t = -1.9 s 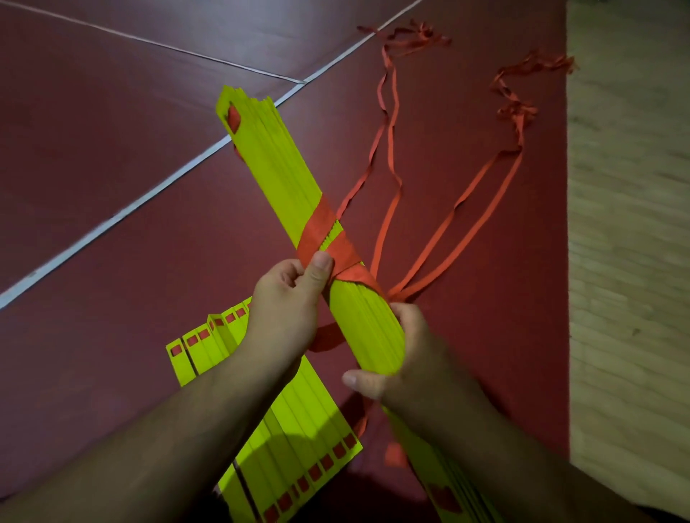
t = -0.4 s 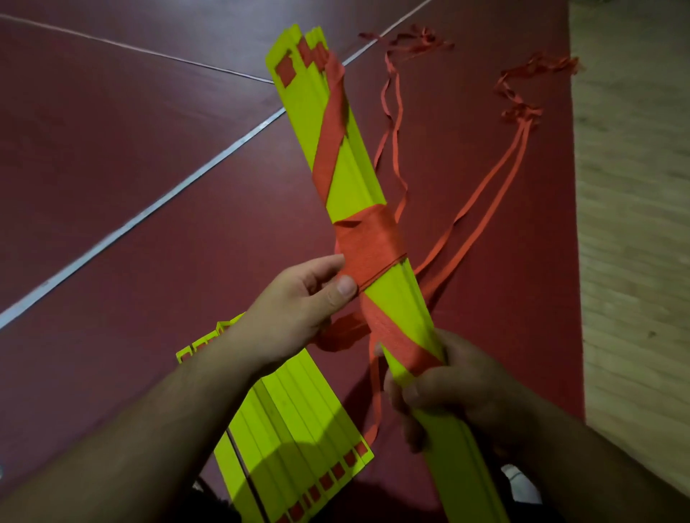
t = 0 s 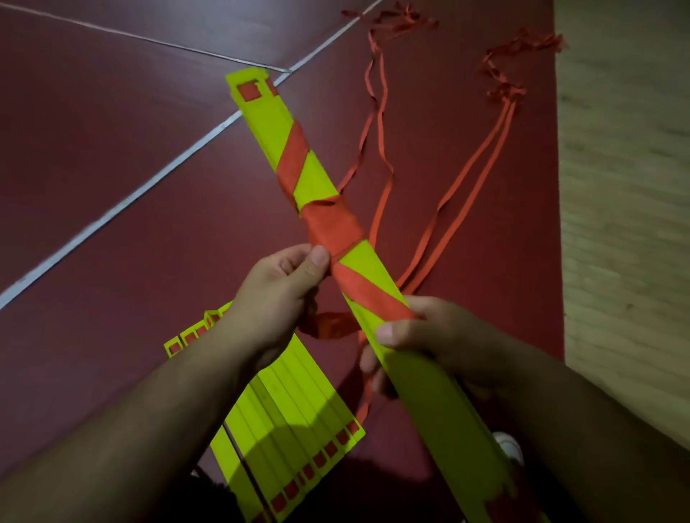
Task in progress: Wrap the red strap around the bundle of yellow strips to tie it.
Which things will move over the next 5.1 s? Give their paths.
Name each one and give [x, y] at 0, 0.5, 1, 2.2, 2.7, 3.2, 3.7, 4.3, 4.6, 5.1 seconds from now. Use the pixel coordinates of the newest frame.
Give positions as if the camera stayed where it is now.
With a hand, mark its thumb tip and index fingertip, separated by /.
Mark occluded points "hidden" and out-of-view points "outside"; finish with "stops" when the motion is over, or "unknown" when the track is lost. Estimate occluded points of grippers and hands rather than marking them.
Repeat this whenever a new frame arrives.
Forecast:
bundle of yellow strips: [361, 270] [357, 269] [336, 262] [359, 256] [351, 257] [337, 263] [335, 249] [316, 240] [308, 238] [326, 230]
red strap: [332, 229] [335, 226] [319, 228] [333, 224] [326, 216] [310, 224] [318, 214] [295, 196] [291, 206] [308, 193]
left hand: [330, 245]/[338, 268] [336, 246]/[336, 261] [329, 258]/[345, 308] [313, 242]/[311, 277] [313, 238]/[313, 273] [314, 222]/[321, 280] [324, 250]/[332, 255] [306, 224]/[315, 263] [312, 226]/[298, 274] [307, 239]/[327, 252]
right hand: [371, 346]/[358, 336] [378, 345]/[392, 311] [401, 389]/[341, 352] [375, 333]/[399, 320] [357, 353]/[364, 338] unknown

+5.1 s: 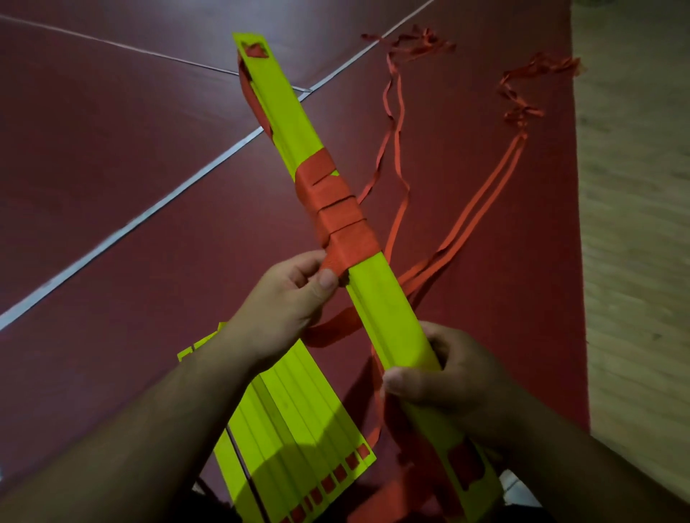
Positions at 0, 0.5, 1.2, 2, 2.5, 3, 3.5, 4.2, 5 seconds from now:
bundle of yellow strips: [354, 253] [329, 247] [354, 263] [325, 257] [327, 216] [342, 246] [358, 226] [339, 245] [344, 247]
red strap: [337, 216] [308, 214] [334, 218] [307, 230] [327, 211] [325, 214] [354, 216] [331, 224] [327, 215]
left hand: [336, 263]/[352, 274] [335, 250]/[343, 278] [343, 254]/[356, 270] [368, 269]/[344, 296] [348, 267]/[331, 262] [361, 287]/[356, 285] [380, 298]/[376, 287] [362, 272]/[354, 297] [356, 282]/[373, 287]
right hand: [386, 390]/[380, 359] [392, 344]/[379, 349] [380, 373]/[383, 366] [365, 380]/[386, 316] [391, 400]/[384, 365] [404, 400]/[358, 372] [393, 365]/[412, 346] [380, 371]/[379, 333] [395, 421]/[354, 377]

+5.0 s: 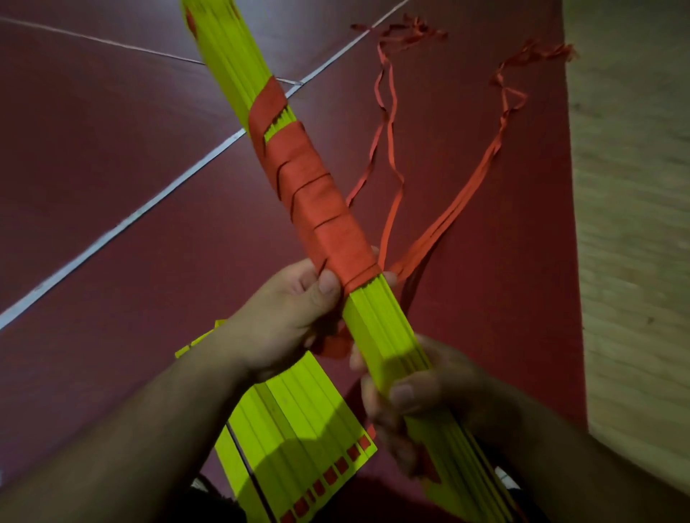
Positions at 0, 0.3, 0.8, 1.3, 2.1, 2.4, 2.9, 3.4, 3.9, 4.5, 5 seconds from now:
bundle of yellow strips: [336, 237] [307, 202] [319, 193] [304, 208] [363, 197] [358, 208] [347, 240] [309, 201] [347, 179] [290, 199] [331, 205]
red strap: [318, 205] [305, 197] [318, 190] [297, 197] [359, 188] [354, 195] [330, 211] [306, 196] [345, 174] [293, 202] [325, 187]
left hand: [349, 272]/[368, 277] [353, 263]/[346, 273] [352, 272]/[346, 265] [348, 271]/[351, 269] [349, 263]/[343, 279] [347, 270]/[332, 295] [347, 260]/[376, 283] [336, 234]/[344, 272] [367, 267]/[375, 236] [353, 263]/[347, 276] [343, 258]/[360, 270]
right hand: [393, 410]/[351, 368] [343, 380]/[358, 322] [377, 364]/[384, 345] [360, 379]/[361, 317] [400, 333]/[415, 333] [385, 351]/[386, 351] [392, 359]/[345, 357] [365, 355]/[360, 322] [381, 361]/[387, 340] [338, 369]/[365, 322] [356, 354]/[376, 352]

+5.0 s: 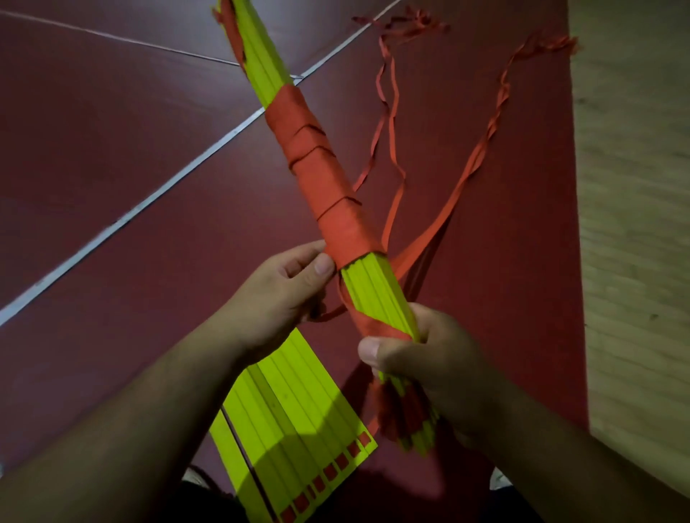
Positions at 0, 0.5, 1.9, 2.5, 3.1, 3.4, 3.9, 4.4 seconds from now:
bundle of yellow strips: [329, 199] [305, 199] [468, 279] [452, 278] [484, 306] [464, 309] [451, 299] [472, 303]
red strap: [322, 181] [308, 199] [462, 299] [450, 288] [484, 306] [463, 314] [447, 309] [472, 305]
left hand: [341, 254]/[359, 266] [367, 283]/[360, 271] [456, 426]/[444, 358] [459, 408]/[410, 387] [472, 463]/[471, 448] [429, 458]/[433, 431] [442, 436]/[390, 391] [449, 425]/[441, 427]
right hand: [354, 352]/[374, 350] [366, 361]/[389, 317] [425, 265]/[445, 260] [437, 234]/[430, 244] [468, 248]/[451, 247] [439, 260]/[434, 267] [418, 242]/[418, 261] [453, 245]/[443, 250]

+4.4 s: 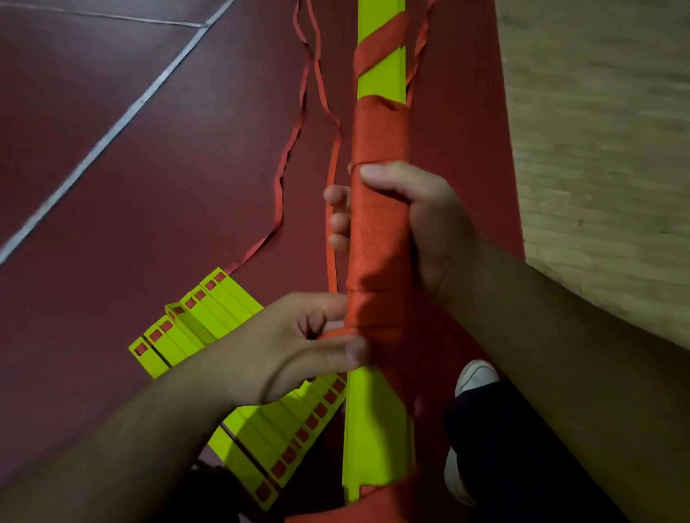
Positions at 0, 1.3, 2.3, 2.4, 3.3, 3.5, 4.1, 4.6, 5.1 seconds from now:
bundle of yellow strips: [381, 226] [378, 219] [374, 234] [372, 235] [381, 229] [377, 222] [393, 220] [390, 221] [390, 226]
red strap: [381, 229] [376, 228] [372, 245] [370, 244] [380, 234] [376, 230] [392, 225] [390, 223] [390, 231]
left hand: [372, 348]/[371, 353] [372, 352]/[348, 338] [363, 369]/[339, 347] [362, 359]/[340, 348] [351, 363]/[354, 349] [368, 367]/[351, 347] [369, 363]/[371, 350] [380, 354]/[369, 316] [346, 373]/[372, 328]
right hand: [354, 171]/[344, 178] [345, 185]/[350, 190] [341, 216]/[345, 214] [343, 206]/[341, 205] [369, 178]/[363, 186] [355, 159]/[350, 180] [381, 166]/[355, 155] [358, 188]/[368, 195] [384, 170]/[358, 173]

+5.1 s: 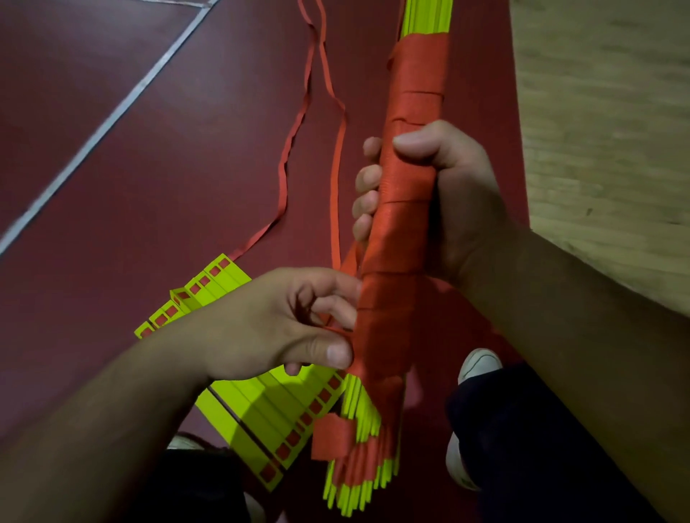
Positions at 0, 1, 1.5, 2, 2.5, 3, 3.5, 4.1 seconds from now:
bundle of yellow strips: [403, 205] [397, 194] [400, 207] [393, 205] [397, 208] [389, 206] stops
red strap: [403, 210] [396, 199] [396, 214] [391, 214] [396, 213] [386, 214] [384, 217] [385, 206]
left hand: [358, 354]/[382, 310] [381, 333]/[356, 318] [362, 348]/[369, 323] [387, 360]/[360, 314] [377, 350]/[356, 350] [325, 340]/[306, 329] [332, 320]/[309, 294] [392, 343]/[365, 320]
right hand: [398, 147]/[370, 150] [372, 136]/[373, 153] [383, 165]/[389, 170] [352, 160]/[359, 174] [393, 147]/[368, 133] [373, 171]/[367, 173] [375, 159]/[361, 157] [378, 129]/[378, 163]

